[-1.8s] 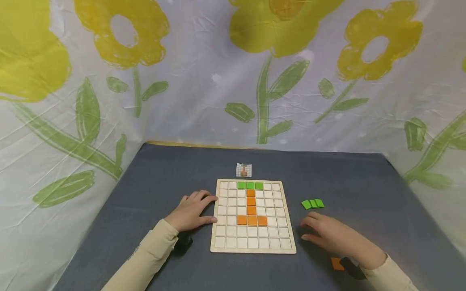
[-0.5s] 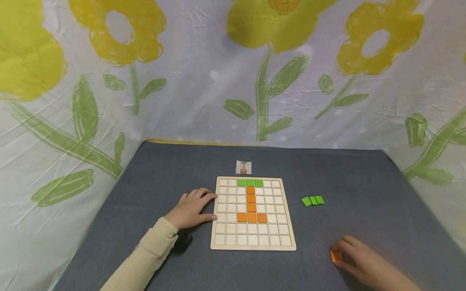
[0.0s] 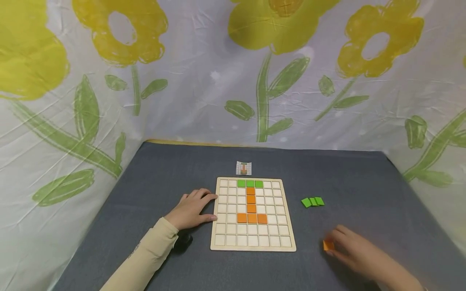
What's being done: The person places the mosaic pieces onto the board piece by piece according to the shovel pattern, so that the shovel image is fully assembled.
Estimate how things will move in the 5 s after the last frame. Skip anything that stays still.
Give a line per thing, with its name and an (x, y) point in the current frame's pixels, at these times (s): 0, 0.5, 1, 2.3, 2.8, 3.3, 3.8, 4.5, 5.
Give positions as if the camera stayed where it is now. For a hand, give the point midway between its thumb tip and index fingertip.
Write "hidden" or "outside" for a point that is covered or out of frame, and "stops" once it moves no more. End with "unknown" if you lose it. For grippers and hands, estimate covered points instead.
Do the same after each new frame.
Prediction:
orange square tile: (328, 245) (313, 230) (294, 219) (257, 221) (253, 228) stops
right hand: (317, 246) (302, 232) (285, 222) (249, 223) (247, 229) (247, 230) (246, 229) (272, 214) (301, 210)

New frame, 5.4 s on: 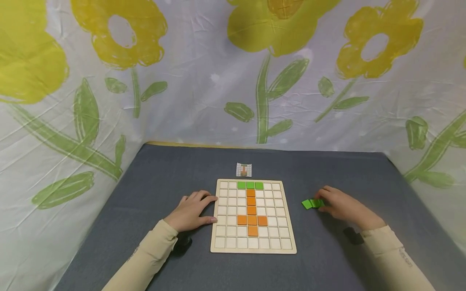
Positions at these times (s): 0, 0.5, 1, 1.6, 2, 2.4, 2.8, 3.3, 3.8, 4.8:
green square tile: (319, 203) (319, 202) (316, 201) (299, 202) (284, 204) (270, 206) (253, 217) (245, 230) (243, 231) (241, 231)
right hand: (310, 205) (311, 203) (309, 202) (291, 205) (276, 207) (263, 209) (249, 220) (241, 232) (239, 232) (237, 233)

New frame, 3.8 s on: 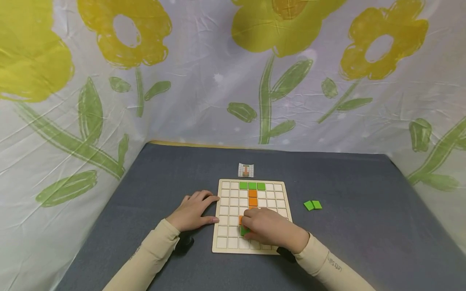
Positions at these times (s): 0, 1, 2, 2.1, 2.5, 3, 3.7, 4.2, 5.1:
green square tile: (317, 205) (317, 205) (317, 205) (317, 205) (318, 205) (315, 205) (312, 205) (304, 208) (279, 221)
right hand: (241, 232) (238, 233) (286, 217) (290, 216) (305, 206) (307, 205) (302, 206) (294, 209) (271, 222)

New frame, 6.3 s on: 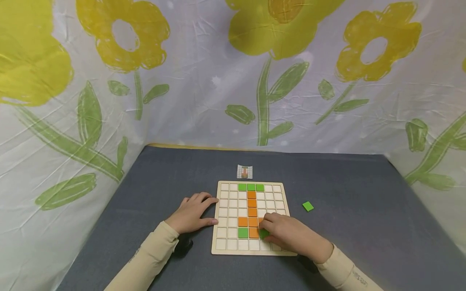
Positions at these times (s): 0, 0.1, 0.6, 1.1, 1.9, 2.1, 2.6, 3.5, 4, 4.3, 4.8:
green square tile: (308, 206) (308, 206) (308, 206) (308, 206) (308, 206) (308, 205) (308, 205) (292, 208) (278, 220) (268, 231) (255, 243)
right hand: (256, 234) (256, 234) (257, 234) (278, 220) (298, 206) (298, 206) (298, 205) (282, 209) (268, 220) (261, 230) (251, 244)

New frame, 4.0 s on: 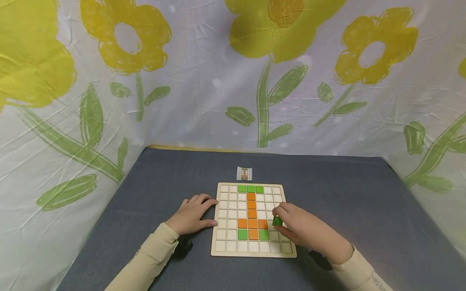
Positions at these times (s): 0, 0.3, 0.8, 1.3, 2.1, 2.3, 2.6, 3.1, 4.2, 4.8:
green square tile: (277, 221) (268, 232) (255, 244) stops
left hand: (214, 211) (214, 211) (214, 211) (214, 211) (214, 211) (214, 211) (214, 211) (210, 209) (178, 223) (179, 220)
right hand: (268, 222) (260, 231) (250, 246) (249, 249) (249, 238) (260, 222) (273, 207) (278, 206) stops

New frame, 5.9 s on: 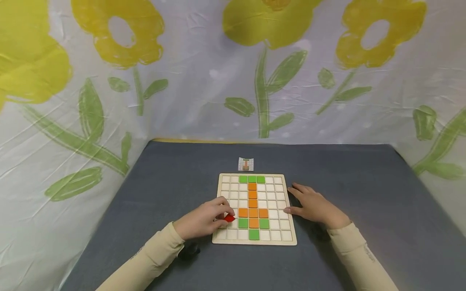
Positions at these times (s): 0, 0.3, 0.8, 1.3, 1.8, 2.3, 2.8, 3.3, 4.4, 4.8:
red quarter-circle tile: (229, 218) (236, 224) (243, 233) stops
left hand: (226, 220) (232, 224) (239, 232) (241, 231) (238, 232) (240, 233) (224, 217) (199, 216) stops

